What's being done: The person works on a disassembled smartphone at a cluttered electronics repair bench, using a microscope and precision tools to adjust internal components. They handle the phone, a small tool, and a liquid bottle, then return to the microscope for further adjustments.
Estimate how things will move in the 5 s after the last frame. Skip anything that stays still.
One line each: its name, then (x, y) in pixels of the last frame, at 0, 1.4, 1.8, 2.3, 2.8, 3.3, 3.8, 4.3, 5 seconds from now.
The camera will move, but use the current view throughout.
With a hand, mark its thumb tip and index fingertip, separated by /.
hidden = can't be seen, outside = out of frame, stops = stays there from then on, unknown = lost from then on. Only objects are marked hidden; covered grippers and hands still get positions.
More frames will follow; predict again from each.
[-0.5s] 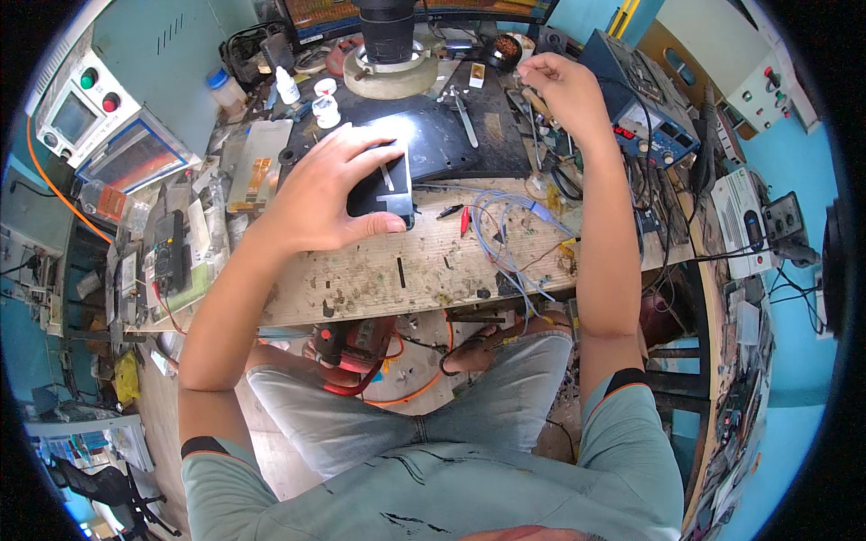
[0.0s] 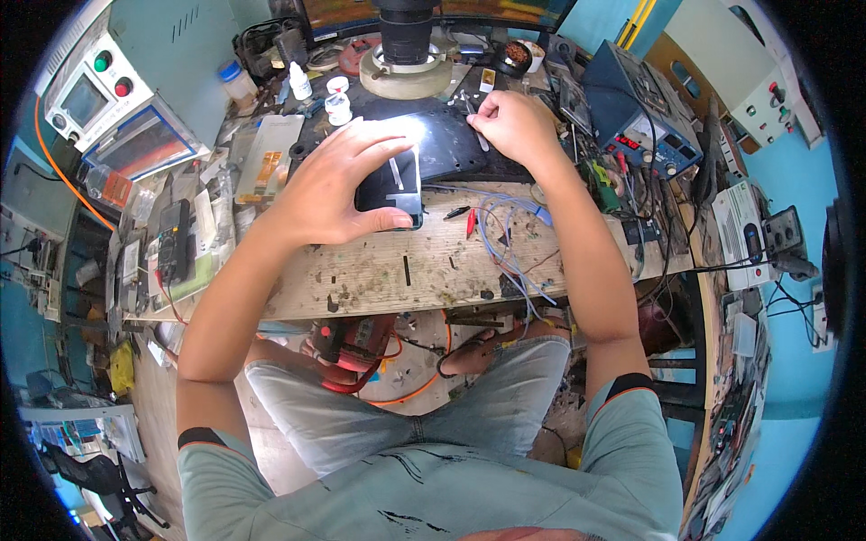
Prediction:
slim metal precision tool: (478, 128) (478, 92) (479, 93) (483, 94) (526, 81) (502, 277) (462, 385) (403, 413) (401, 396)
left hand: (407, 229)/(410, 139) (359, 137)/(353, 123) (325, 115)/(321, 111) (265, 81)/(263, 80) (278, 105)/(263, 93) (427, 262)/(424, 248) (366, 301)/(386, 309) (356, 313)/(385, 325) (353, 317)/(383, 331)
right hand: (470, 122)/(483, 122) (491, 96)/(495, 88) (492, 94)/(497, 87) (494, 94)/(498, 91) (553, 79)/(544, 73) (508, 243)/(498, 228) (489, 326)/(484, 309) (412, 360)/(409, 345) (412, 351)/(407, 330)

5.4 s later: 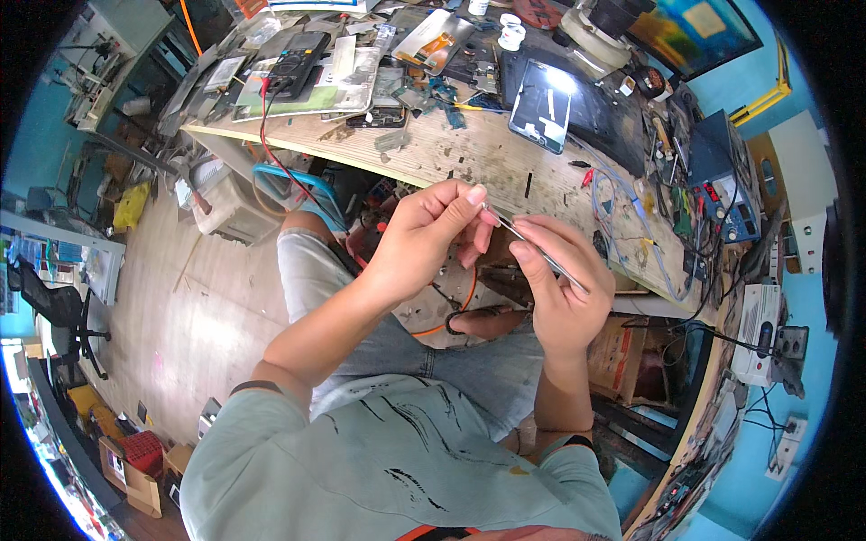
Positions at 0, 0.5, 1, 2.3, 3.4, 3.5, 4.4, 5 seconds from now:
slim metal precision tool: (544, 254) (569, 227) (572, 212) (538, 183) (533, 190) (534, 189) (578, 272) (642, 132)
clear plastic bottle with orange label: (252, 8) (255, 5) (258, 2) (401, 88) (408, 94) (410, 92) (244, 5) (243, 10)
left hand: (473, 192)/(490, 220) (355, 87)/(381, 93) outside (357, 125)/(429, 56) (360, 125)/(430, 62) (361, 124)/(432, 61) outside (243, 1)/(216, 6)
right hand: (518, 245)/(524, 223) (575, 223)/(554, 205) (590, 215)/(567, 198) (543, 175)/(540, 151) (536, 177)/(532, 155) (537, 177)/(533, 155) (583, 263)/(585, 246) (637, 119)/(625, 110)

